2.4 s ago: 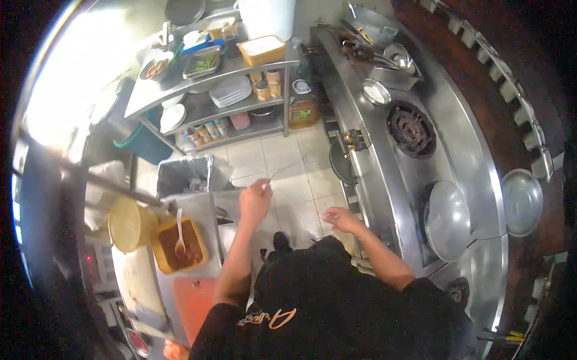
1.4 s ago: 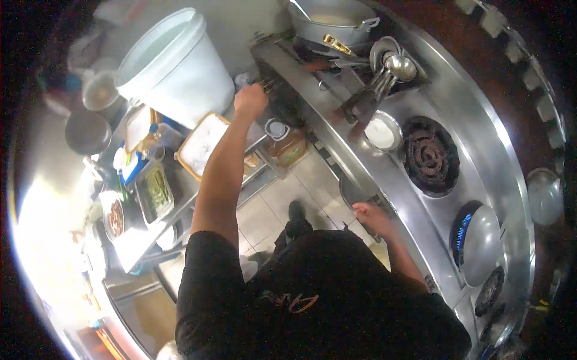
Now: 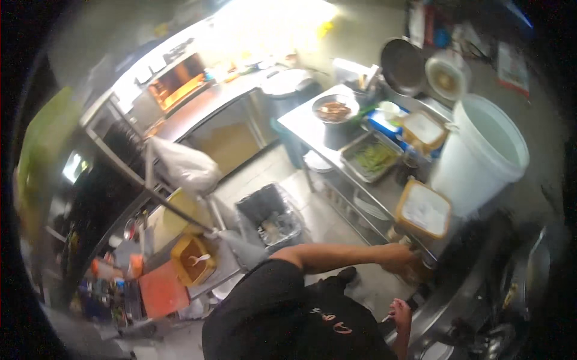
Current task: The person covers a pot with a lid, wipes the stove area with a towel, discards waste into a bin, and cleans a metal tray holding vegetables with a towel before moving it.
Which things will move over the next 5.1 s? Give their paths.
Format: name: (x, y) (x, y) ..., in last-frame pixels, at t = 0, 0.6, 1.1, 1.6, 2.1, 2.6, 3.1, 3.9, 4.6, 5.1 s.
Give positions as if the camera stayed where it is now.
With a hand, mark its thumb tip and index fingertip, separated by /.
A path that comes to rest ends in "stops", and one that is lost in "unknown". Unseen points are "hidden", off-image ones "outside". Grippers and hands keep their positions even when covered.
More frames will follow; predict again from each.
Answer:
small dark and silver handheld device: hidden hidden hidden hidden hidden hidden hidden hidden (227, 225) (214, 349)
left hand: (405, 275)/(411, 265) (272, 263)/(270, 252) (243, 235)/(236, 230) (276, 273)/(270, 275) (285, 308)/(284, 310) (276, 308)/(277, 310) (282, 308)/(284, 309) (281, 307)/(283, 308) (279, 299)/(272, 302) (273, 334)/(270, 334)
right hand: (396, 303)/(395, 300) (303, 241)/(305, 241) (278, 231)/(282, 231) (271, 225)/(272, 226) (280, 225)/(281, 226) (242, 220)/(247, 231) (276, 138)/(259, 169) (284, 142)/(271, 172) (235, 218)/(236, 238) (216, 350)/(226, 350)

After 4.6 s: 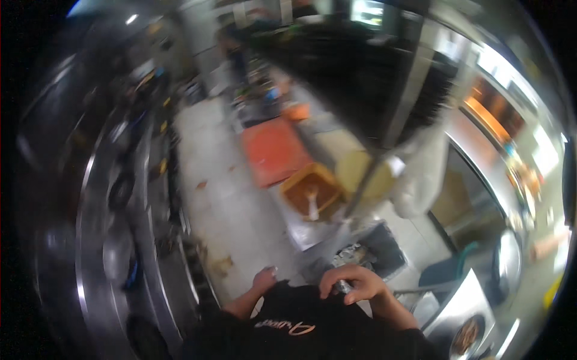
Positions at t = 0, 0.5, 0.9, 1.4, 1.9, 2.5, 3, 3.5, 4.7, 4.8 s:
thin metal wire lighting rod: hidden hidden hidden hidden hidden (194, 134) (187, 137) (189, 118) hidden hidden
small dark and silver handheld device: (343, 287) (202, 243) (209, 204) hidden hidden hidden hidden hidden hidden hidden
left hand: (277, 277)/(274, 269) (238, 270)/(238, 265) (204, 253)/(206, 253) (188, 199)/(188, 199) (182, 175)/(182, 176) (190, 136)/(190, 139) (184, 137)/(184, 140) (185, 118)/(186, 121) (162, 113)/(161, 116) (163, 114)/(162, 117)
right hand: (349, 304)/(329, 294) (199, 251)/(204, 253) (198, 211)/(203, 213) (193, 152)/(198, 155) (183, 139)/(187, 141) (195, 109)/(200, 112) (184, 103)/(188, 106) (187, 95)/(190, 96) (179, 89)/(182, 90) (178, 89)/(182, 90)

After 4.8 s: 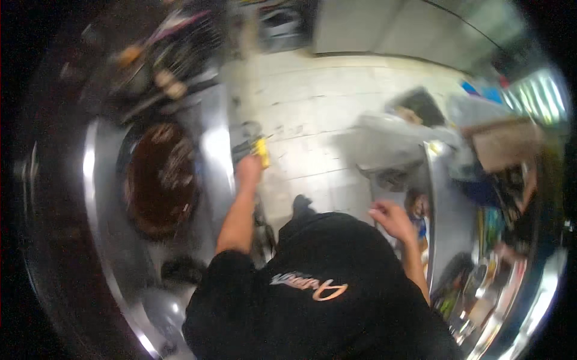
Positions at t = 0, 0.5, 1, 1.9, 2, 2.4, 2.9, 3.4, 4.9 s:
small dark and silver handheld device: hidden hidden hidden hidden hidden (414, 274) (418, 332) (387, 335) hidden
left hand: (258, 158)/(253, 162) (251, 145)/(246, 144) (245, 141)/(233, 143) (330, 156)/(326, 147) (353, 183)/(351, 174) (411, 280)/(415, 275) (412, 333)/(411, 333) (385, 332)/(381, 335) (284, 284)/(287, 288)
right hand: (373, 212)/(376, 209) (355, 214)/(359, 211) (356, 212)/(360, 210) (388, 265)/(389, 263) (395, 283)/(395, 281) (399, 320)/(394, 320) (377, 336)/(371, 334) (292, 287)/(289, 282) (295, 124)/(300, 123)

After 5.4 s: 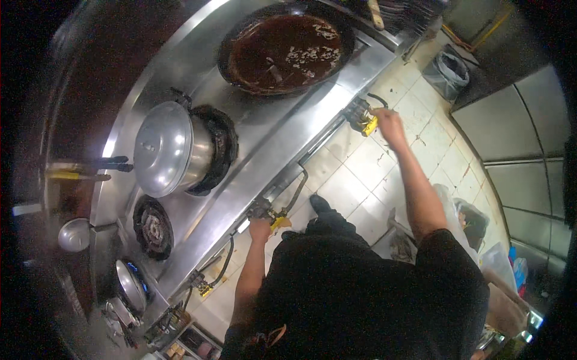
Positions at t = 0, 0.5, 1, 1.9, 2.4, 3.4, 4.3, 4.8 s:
thin metal wire lighting rod: (362, 110) (316, 94) (334, 121) (264, 150) (274, 156) (393, 139) (393, 141) (390, 132)
left hand: (267, 219)/(267, 218) (276, 212)/(276, 213) (277, 215)/(274, 217) (272, 268)/(273, 274) (263, 255)/(260, 255) (256, 250)/(253, 251) (245, 249)/(242, 251) (245, 243)/(243, 245)
right hand: (378, 112)/(373, 112) (324, 97)/(321, 100) (362, 143)/(356, 144) (294, 156)/(293, 156) (301, 162)/(297, 162) (407, 154)/(407, 157) (408, 160)/(407, 161) (403, 153)/(403, 155)

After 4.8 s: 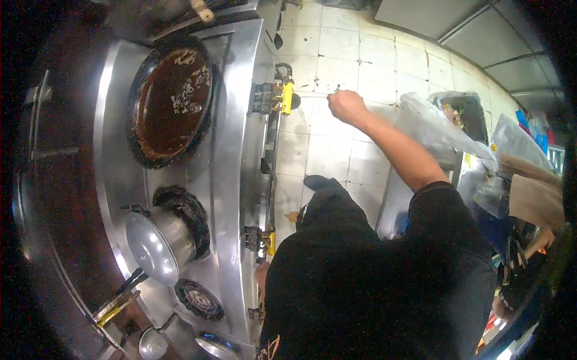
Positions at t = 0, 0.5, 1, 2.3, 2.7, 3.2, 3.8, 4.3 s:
thin metal wire lighting rod: (310, 94) (283, 103) (301, 92) hidden (240, 102) (241, 117) (219, 185) (212, 213)
left hand: (269, 264)/(269, 266) (277, 272)/(273, 273) (274, 269)/(276, 274) (302, 290)/(301, 292) (296, 286)/(294, 288) (295, 285)/(294, 287) (290, 283)/(292, 284) (305, 285)/(303, 286)
right hand: (338, 103)/(340, 105) (301, 104)/(300, 107) (323, 89)/(325, 88) (236, 103)/(238, 101) (256, 99)/(258, 100) (260, 116)/(262, 115) (245, 175)/(248, 172) (226, 203)/(230, 199)

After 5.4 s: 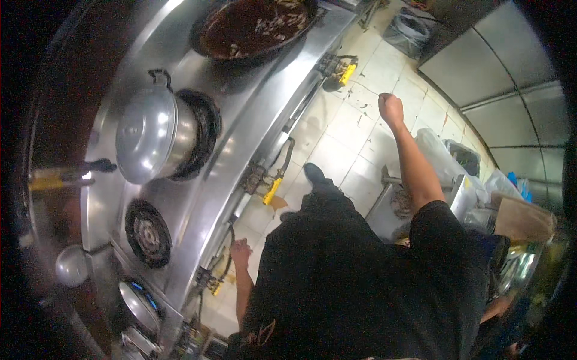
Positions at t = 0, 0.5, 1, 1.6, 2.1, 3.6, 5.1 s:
thin metal wire lighting rod: (362, 86) (350, 87) (356, 88) (373, 74) (308, 69) (247, 116) (378, 135)
left hand: (239, 241)/(242, 241) (266, 270)/(266, 273) (268, 260)/(269, 263) (256, 249)/(257, 251) (264, 263)/(266, 265) (276, 266)/(278, 267) (249, 242)/(250, 242)
right hand: (381, 97)/(381, 100) (361, 91)/(362, 94) (366, 87)/(369, 89) (401, 75)/(399, 75) (321, 57)/(318, 58) (271, 113)/(271, 114) (444, 130)/(436, 133)

